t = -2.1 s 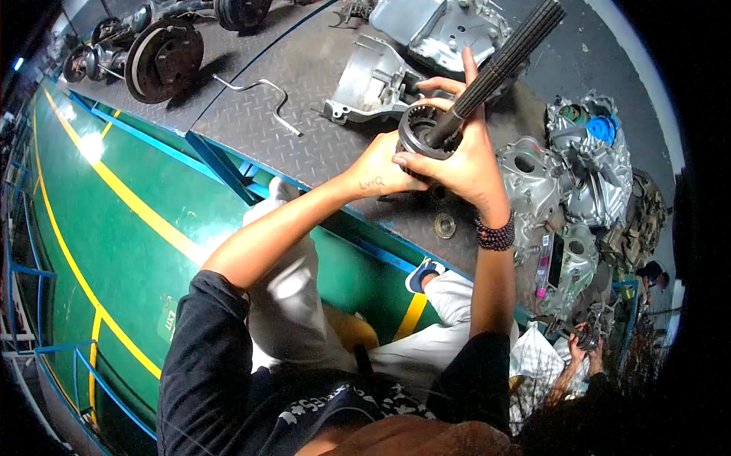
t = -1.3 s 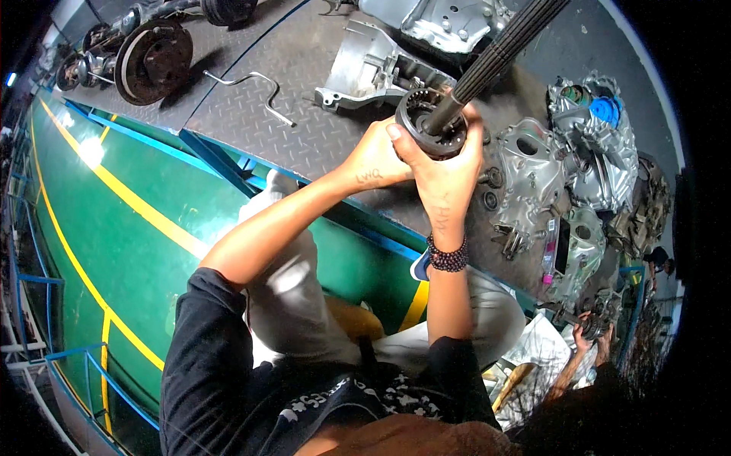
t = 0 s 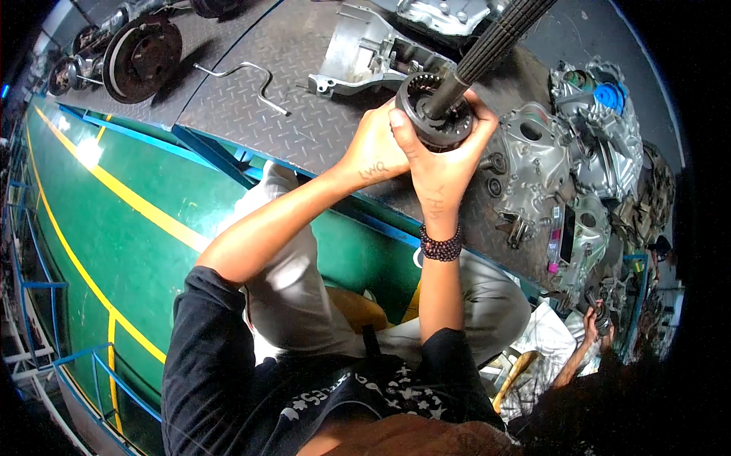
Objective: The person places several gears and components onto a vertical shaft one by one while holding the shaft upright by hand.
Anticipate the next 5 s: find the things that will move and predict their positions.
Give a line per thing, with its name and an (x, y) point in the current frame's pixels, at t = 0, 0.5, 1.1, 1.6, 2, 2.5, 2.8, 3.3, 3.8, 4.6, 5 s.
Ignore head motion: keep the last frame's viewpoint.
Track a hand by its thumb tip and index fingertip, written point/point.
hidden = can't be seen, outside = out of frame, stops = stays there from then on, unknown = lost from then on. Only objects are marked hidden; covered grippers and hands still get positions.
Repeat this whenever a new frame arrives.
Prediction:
long splined shaft with gear stack: (451, 90) (451, 89) (451, 87) (442, 72) (436, 68) (444, 73) (451, 75) (451, 77) (447, 79) (441, 70) (451, 82)
dark toothed synchronizer ring: (435, 111) (437, 108) (431, 102) (428, 94) (424, 94) (429, 93) (431, 95) (428, 99) (425, 97) (417, 103) (425, 113)
left hand: (437, 147)/(433, 111) (438, 142)/(428, 109) (430, 134)/(419, 119) (429, 123)/(409, 93) (425, 123)/(404, 96) (434, 139)/(410, 91) (434, 134)/(419, 87) (432, 147)/(429, 98) (435, 139)/(425, 93) (426, 146)/(401, 85) (386, 184)/(375, 97)
right hand: (389, 119)/(466, 90) (387, 106)/(468, 94) (375, 98)/(463, 91) (392, 105)/(451, 71) (393, 114)/(436, 68) (396, 94)/(436, 67) (399, 110)/(423, 62) (407, 120)/(412, 66) (396, 109)/(420, 60) (383, 120)/(426, 64) (389, 132)/(439, 74)

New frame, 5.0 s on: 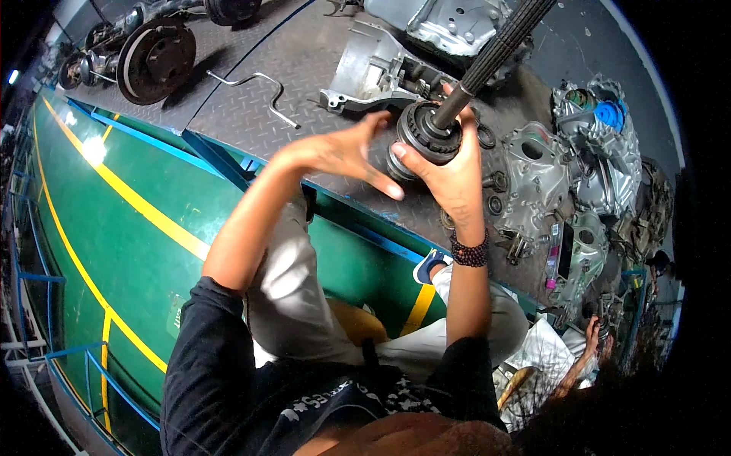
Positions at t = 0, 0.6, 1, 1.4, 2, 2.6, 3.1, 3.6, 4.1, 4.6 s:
long splined shaft with gear stack: (456, 101) (444, 102) (429, 110) (436, 109) (411, 91) (406, 108) (374, 96) (388, 99) (379, 104) (411, 111)
dark toothed synchronizer ring: (431, 131) (421, 138) (418, 134) (414, 135) (412, 127) (400, 139) (380, 135) (389, 136) (383, 138) (404, 137)
small brass-colored gear: (449, 216) (449, 216) (449, 216) (449, 216) (449, 216) (449, 216) (451, 217) (468, 218) stops
left hand: (391, 198)/(382, 114) outside outside/(481, 4) outside/(496, 11) (414, 177)/(405, 141) (415, 178)/(410, 160) (401, 180)/(404, 151) (409, 179)/(408, 151) (405, 181)/(406, 148) (419, 179)/(414, 153)
right hand: (396, 148)/(445, 93) (380, 155)/(427, 107) (398, 139)/(456, 99) (391, 150)/(421, 104) (395, 146)/(420, 103) (511, 124)/(503, 112) (443, 226)/(449, 201) (460, 231)/(466, 205) (506, 187)/(506, 170) (488, 189)/(496, 170)

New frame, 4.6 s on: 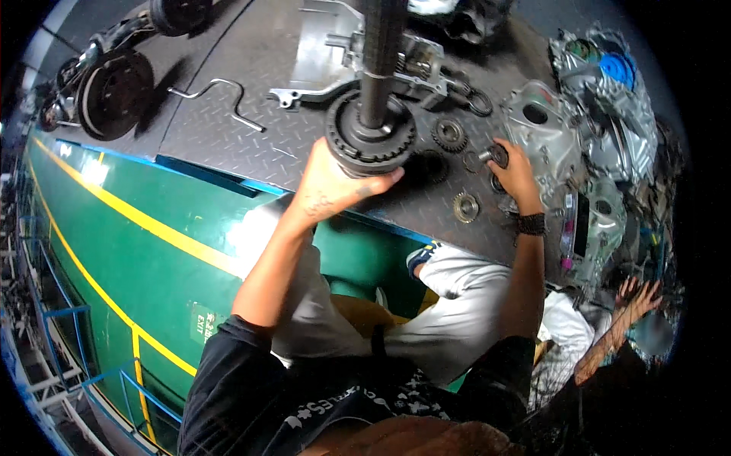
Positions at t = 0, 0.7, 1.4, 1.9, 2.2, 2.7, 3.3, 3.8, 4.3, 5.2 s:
long splined shaft with gear stack: (375, 97) (402, 101) (420, 110) (429, 103) (425, 106) (415, 93) (388, 92) (396, 90) (358, 83) (342, 86)
dark toothed synchronizer ring: (371, 130) (386, 132) (399, 137) (403, 131) (401, 136) (395, 126) (377, 121) (384, 122) (361, 125) (352, 129)
small dark steel gear: (498, 156) (504, 131) hidden hidden hidden outside (361, 57) (368, 41) hidden hidden
left hand: (396, 178)/(388, 146) (404, 183)/(396, 132) (410, 189)/(393, 118) (417, 185)/(397, 115) (416, 187)/(397, 136) (416, 180)/(392, 121) (403, 178)/(384, 121) (403, 179)/(385, 118) (396, 171)/(386, 146) (386, 172)/(379, 141)

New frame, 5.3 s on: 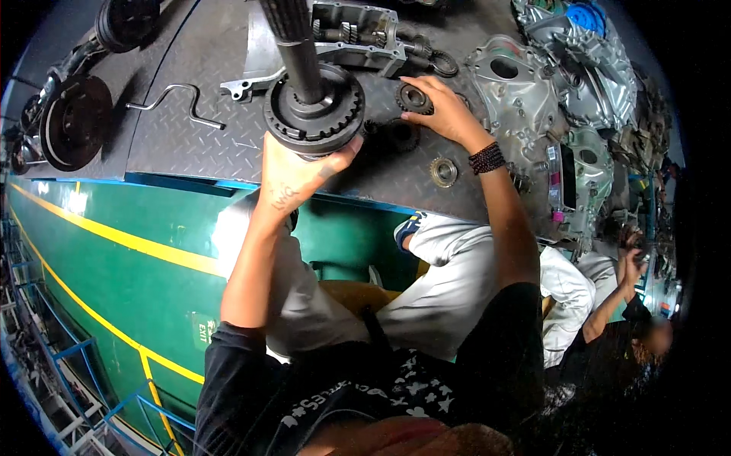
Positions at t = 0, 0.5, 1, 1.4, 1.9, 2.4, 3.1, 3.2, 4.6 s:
long splined shaft with gear stack: (302, 68) (320, 69) (342, 59) (373, 22) (371, 41) (403, 33) (414, 38) (414, 31) (358, 51)
dark toothed synchronizer ring: (314, 109) (323, 105) (335, 99) (344, 99) (345, 97) (365, 91) (368, 97) (367, 94) (345, 95)
large steel helical gear: (415, 99) (493, 53) (421, 44) (248, 69) (280, 104) (302, 99) (294, 113) (286, 103) hidden
left hand: (357, 148)/(344, 122) (357, 144)/(346, 117) (365, 153)/(342, 96) (367, 150)/(340, 86) (368, 145)/(336, 85) (379, 143)/(342, 96) (380, 144)/(346, 98) (379, 142)/(344, 96) (365, 143)/(338, 95)
right hand: (408, 114)/(406, 77) (539, 66)/(464, 16) unknown

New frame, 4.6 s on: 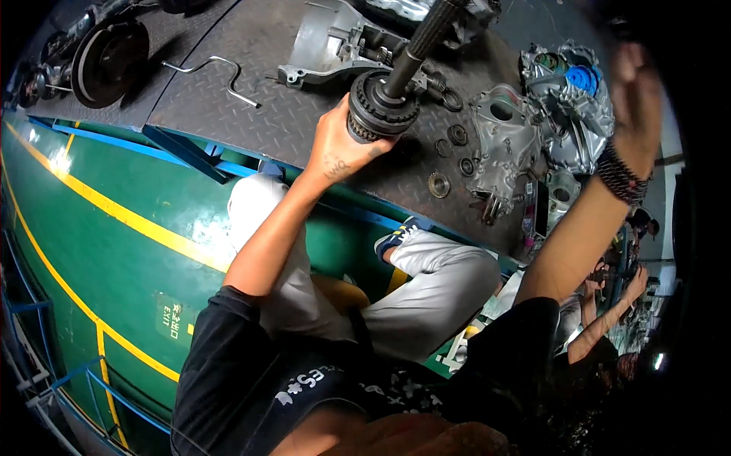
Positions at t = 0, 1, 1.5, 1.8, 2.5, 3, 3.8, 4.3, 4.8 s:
long splined shaft with gear stack: (403, 72) (398, 77) (401, 77) (389, 76) (406, 77) (395, 81) (379, 77) (394, 77) (395, 74)
short steel bushing sleeve: hidden (402, 149) outside (416, 18) (409, 76) (450, 120) (471, 147) outside (491, 9)
left hand: (392, 142)/(377, 101) (391, 140)/(381, 108) (395, 144)/(381, 106) (383, 146)/(367, 94) (400, 145)/(382, 91) (388, 147)/(377, 113) (388, 141)/(381, 118) (384, 145)/(369, 101) (395, 139)/(380, 104)

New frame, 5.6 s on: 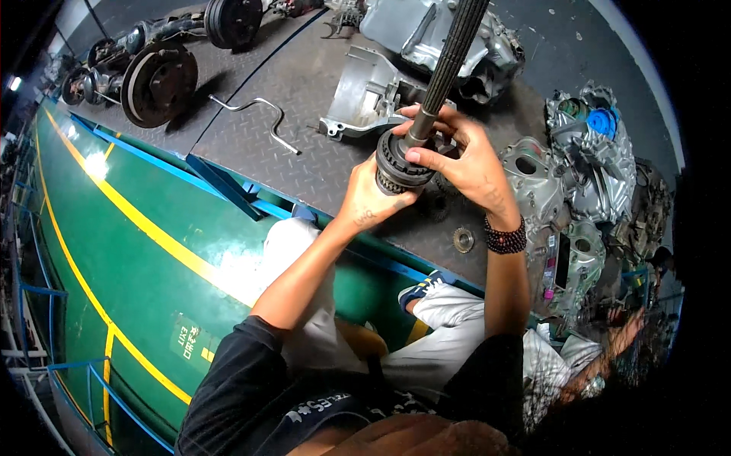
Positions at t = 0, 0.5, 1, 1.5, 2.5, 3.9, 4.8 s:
long splined shaft with gear stack: (424, 123) (431, 130) (416, 130) (387, 123) (366, 123) (370, 118) (377, 112)
dark toothed synchronizer ring: (407, 158) (412, 162) (404, 159) (389, 159) (376, 163) (377, 161) (381, 158)
short steel bushing sleeve: (418, 133) (422, 144) (410, 145) (386, 144) (371, 146) (375, 143) (379, 138)
left hand: (416, 197)/(404, 153) (419, 201)/(405, 153) (421, 199)/(405, 165) (409, 195)/(404, 178) (390, 196)/(393, 170) (399, 198)/(399, 172) (400, 194)/(400, 170)
right hand: (409, 160)/(408, 111) (423, 161)/(425, 117) (465, 152)/(447, 119) (466, 241)/(467, 214) (536, 272)/(550, 248) (525, 288)/(533, 275) (571, 284)/(577, 274)

